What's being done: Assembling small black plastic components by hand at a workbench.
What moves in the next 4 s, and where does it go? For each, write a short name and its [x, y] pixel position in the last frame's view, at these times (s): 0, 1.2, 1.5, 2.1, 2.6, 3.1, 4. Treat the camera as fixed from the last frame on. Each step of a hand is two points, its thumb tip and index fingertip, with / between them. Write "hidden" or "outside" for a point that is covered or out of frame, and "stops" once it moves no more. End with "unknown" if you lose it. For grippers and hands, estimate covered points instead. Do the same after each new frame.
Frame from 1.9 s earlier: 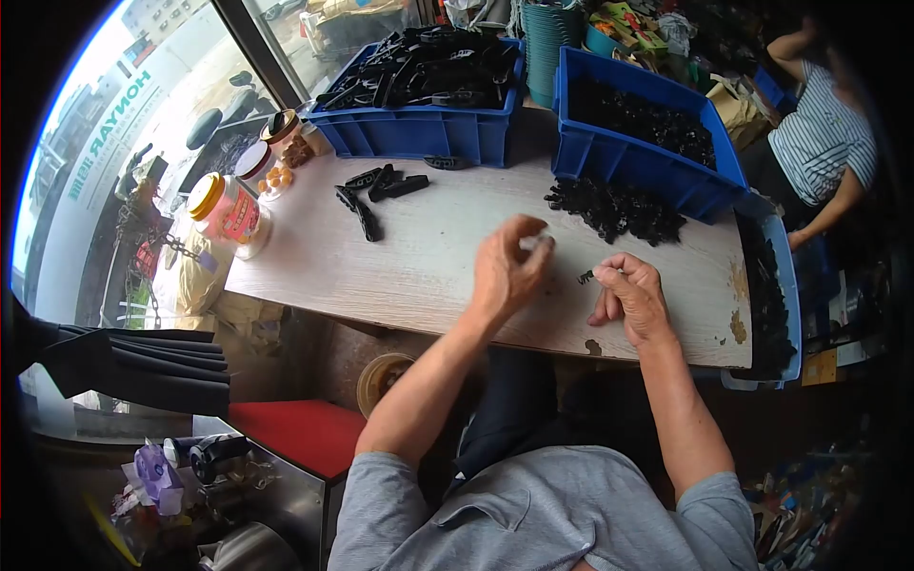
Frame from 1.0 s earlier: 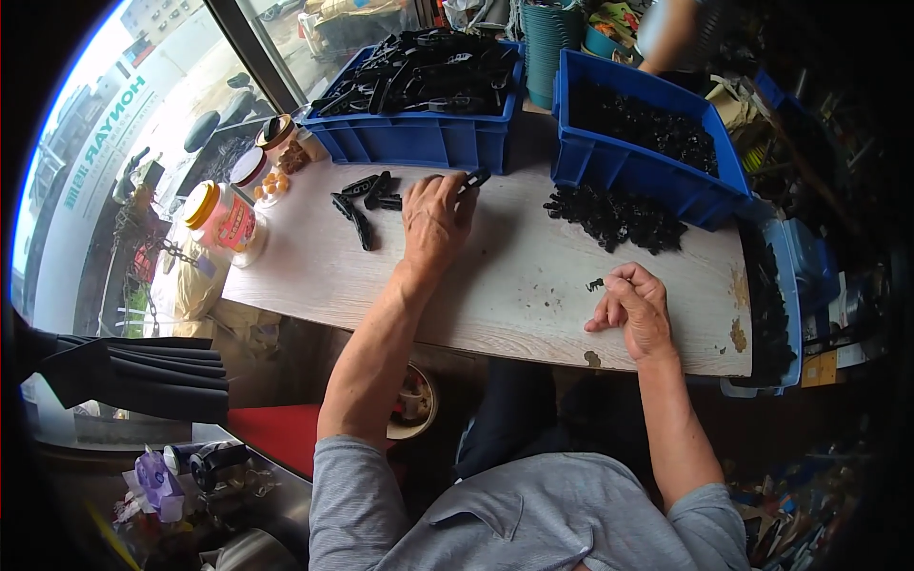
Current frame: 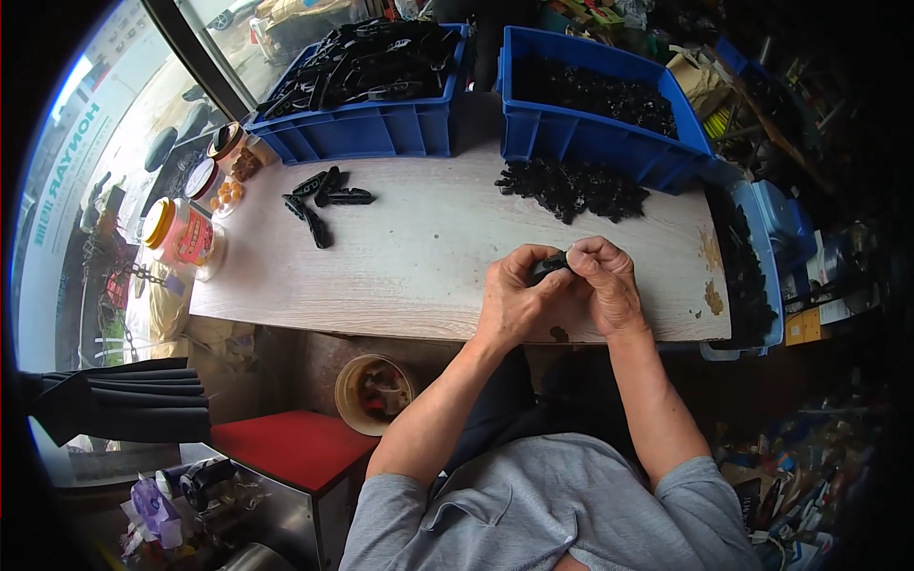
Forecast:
black oblong plastic shell: [548, 266] [563, 266] [637, 242] hidden hidden hidden hidden
black oblong plastic shell: [350, 197] [350, 197] [350, 197] [350, 197] [350, 197] [350, 201] [383, 212]
small black toothed insert: hidden hidden hidden [532, 207] [558, 250] stops
left hand: [565, 271]/[559, 259] [542, 247]/[548, 248] [505, 197]/[503, 185] [519, 220]/[523, 214] [542, 267]/[549, 256] [377, 197]/[357, 191] [389, 215]/[374, 214]
right hand: [575, 253]/[574, 252] [575, 254]/[581, 274] [659, 232]/[655, 267] [651, 232]/[645, 238] [571, 245]/[568, 245] [572, 244]/[571, 247] [578, 246]/[578, 251]

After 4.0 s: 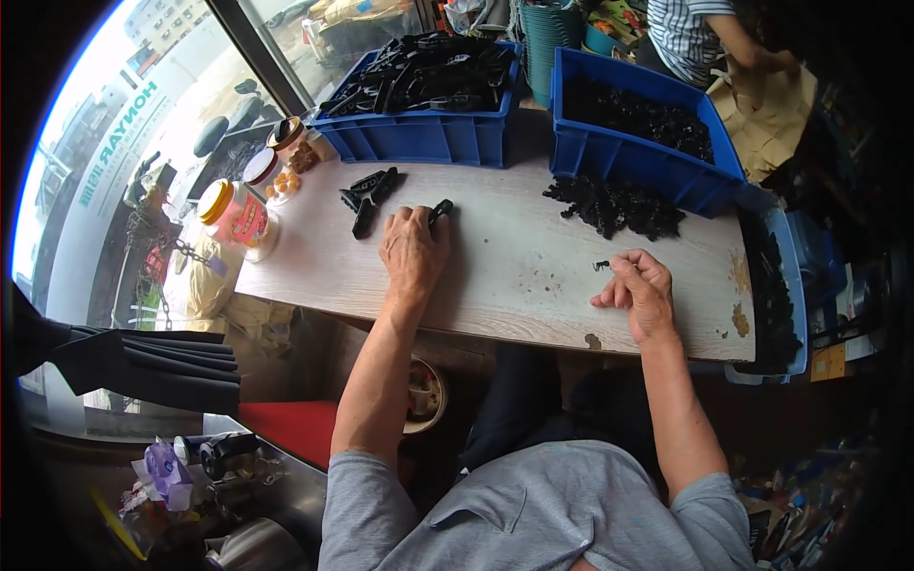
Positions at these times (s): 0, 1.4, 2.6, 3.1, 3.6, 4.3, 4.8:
black oblong plastic shell: [438, 213] [591, 279] [609, 281] hidden hidden hidden hidden
black oblong plastic shell: [364, 218] [364, 218] [364, 218] [364, 218] [364, 218] [361, 213] [452, 241]
left hand: [441, 218]/[427, 215] [600, 289]/[596, 276] [589, 255]/[583, 251] [555, 219]/[561, 213] [578, 268]/[570, 266] [370, 223]/[353, 213] [453, 254]/[442, 246]
right hand: [616, 260]/[615, 265] [612, 272]/[611, 271] [628, 273]/[637, 297] [733, 257]/[722, 265] [605, 263]/[601, 261] [601, 270]/[600, 278] [601, 267]/[600, 271]

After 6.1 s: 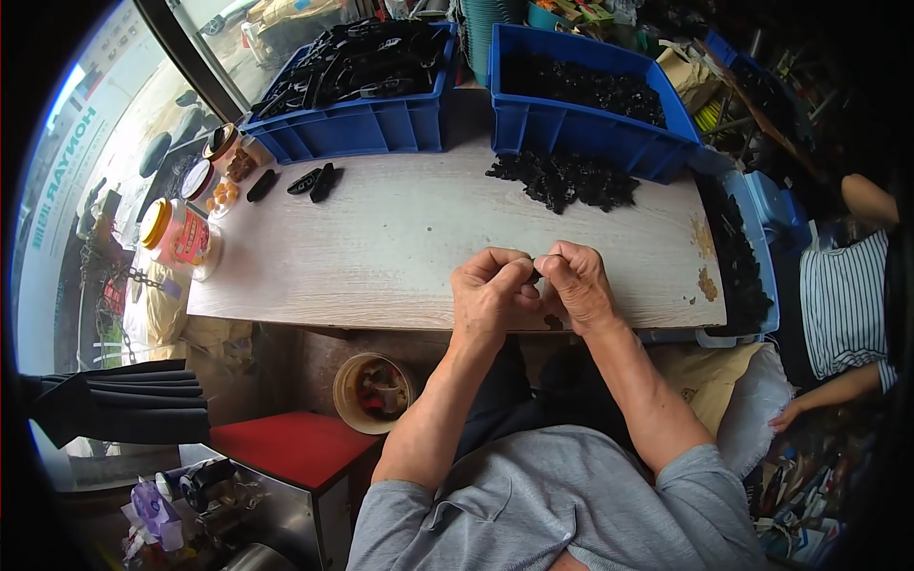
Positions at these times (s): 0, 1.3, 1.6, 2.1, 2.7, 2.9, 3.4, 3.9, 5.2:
black oblong plastic shell: [261, 186] [261, 186] [261, 186] [261, 186] [277, 174] [292, 178] [290, 202] [473, 253] [501, 251]
black oblong plastic shell: [304, 181] [304, 181] [304, 181] [312, 184] [347, 200] stops
black oblong plastic shell: [324, 183] [324, 183] [324, 183] [329, 183] [377, 196] stops
left hand: [523, 262]/[526, 264] [525, 236]/[530, 241] [402, 199]/[389, 187] [317, 192]/[307, 180] [280, 187]/[278, 167] [297, 183]/[288, 173] [297, 208]/[292, 205] [482, 267]/[474, 250] [514, 259]/[496, 249]
right hand: [538, 260]/[554, 278] [545, 230]/[541, 228] [548, 233]/[552, 246] [549, 229]/[553, 244] [554, 231]/[557, 247] [555, 231]/[557, 245] [548, 232]/[550, 244] [554, 230]/[552, 241] [543, 251]/[544, 249]

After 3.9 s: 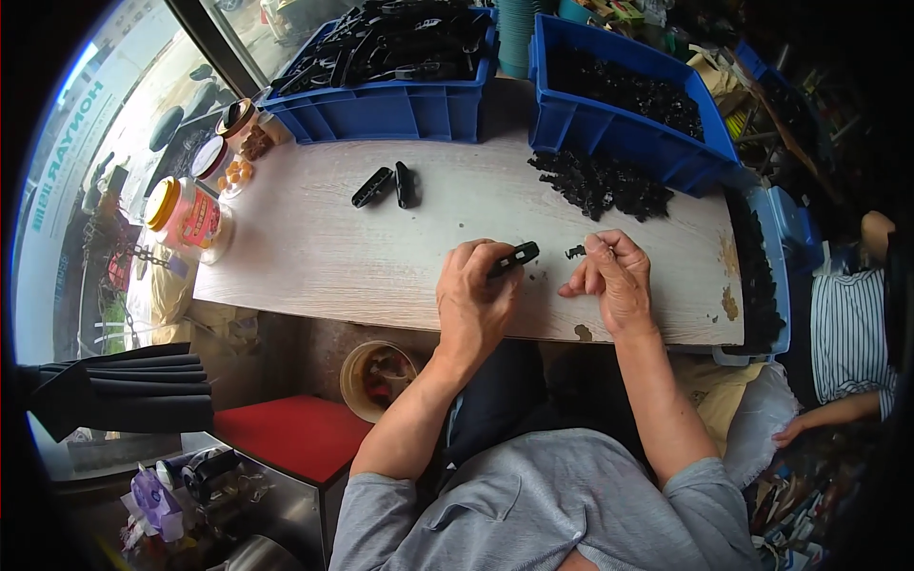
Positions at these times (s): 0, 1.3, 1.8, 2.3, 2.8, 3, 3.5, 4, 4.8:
black oblong plastic shell: [513, 258] [542, 259] [536, 252] [573, 269] [568, 269] [582, 271] [597, 275] [750, 255] hidden
left hand: [514, 270]/[508, 251] [548, 263]/[530, 251] [523, 269]/[520, 248] [579, 273]/[568, 258] [582, 268]/[576, 262] [567, 256]/[569, 257] [580, 252]/[582, 251] [562, 208]/[567, 197] [563, 216]/[560, 204]
right hand: [593, 238]/[588, 249] [579, 258]/[579, 255] [588, 249]/[585, 246] [593, 250]/[594, 243] [590, 255]/[586, 250] [585, 250]/[584, 253] [599, 257]/[605, 281] [758, 242]/[744, 253] [601, 229]/[600, 233]

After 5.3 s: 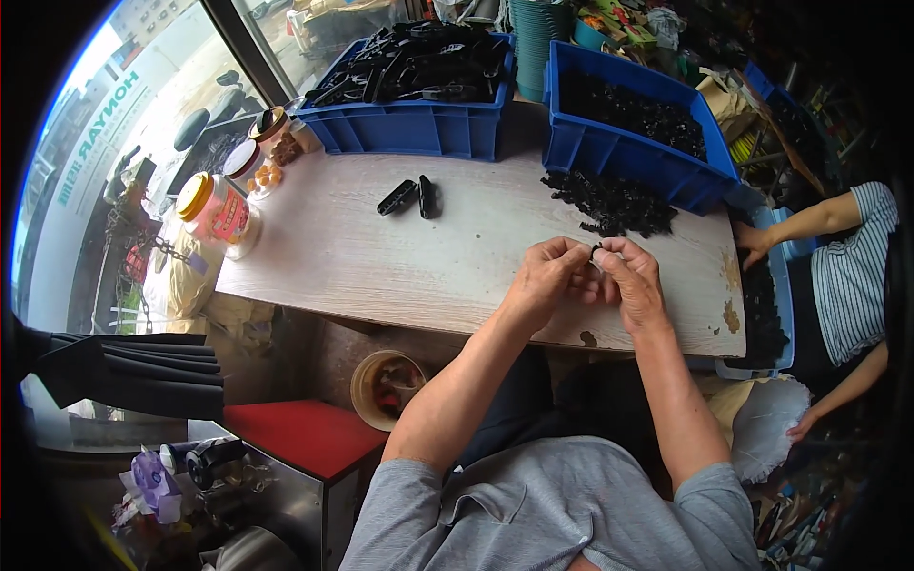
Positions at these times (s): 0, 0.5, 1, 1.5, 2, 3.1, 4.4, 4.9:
black oblong plastic shell: [397, 197] [397, 197] [397, 197] [397, 197] [393, 190] [402, 203] [582, 288] [711, 254]
left hand: [586, 247]/[587, 255] [574, 253]/[569, 246] [580, 267]/[574, 253] [532, 260]/[526, 236] [387, 203]/[383, 190] [404, 214]/[395, 209] [571, 274]/[570, 280] [581, 225]/[582, 216]
right hand: [600, 253]/[597, 248] [588, 263]/[585, 252] [589, 268]/[588, 256] [595, 266]/[594, 264] [600, 264]/[596, 264] [604, 260]/[600, 260] [584, 275]/[592, 296] [723, 259]/[710, 280]

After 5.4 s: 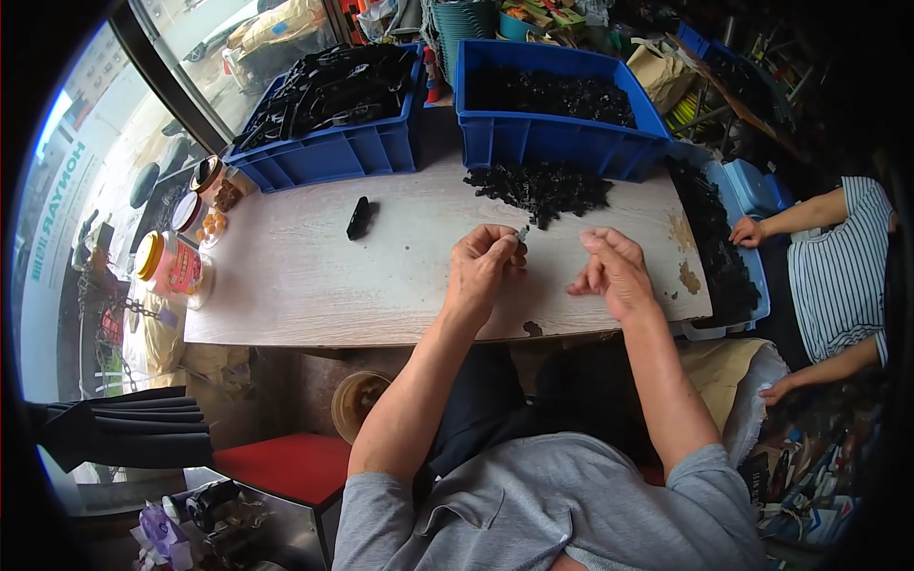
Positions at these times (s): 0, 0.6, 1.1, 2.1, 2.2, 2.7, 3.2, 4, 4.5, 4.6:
black oblong plastic shell: [360, 218] [360, 218] [366, 213] [449, 267] [461, 267] [483, 269] [516, 272] [521, 284] hidden hidden
small black toothed insert: [521, 237] [532, 261] [535, 260] [532, 257] [533, 257] [530, 257] hidden hidden hidden hidden
left hand: [514, 236]/[516, 240] [422, 235]/[402, 214] [364, 228]/[355, 215] [449, 264]/[441, 252] [457, 271]/[451, 255] [477, 283]/[473, 266] [536, 278]/[528, 270] [506, 271]/[510, 273] [528, 288]/[530, 287] [529, 292]/[531, 291]
right hand: [590, 237]/[585, 238] [542, 250]/[543, 256] [545, 247]/[546, 254] [544, 246]/[545, 252] [545, 247]/[545, 253] [544, 248]/[541, 251] [541, 258]/[541, 255] [522, 267]/[535, 284] [712, 213]/[691, 220] [710, 220]/[690, 226]

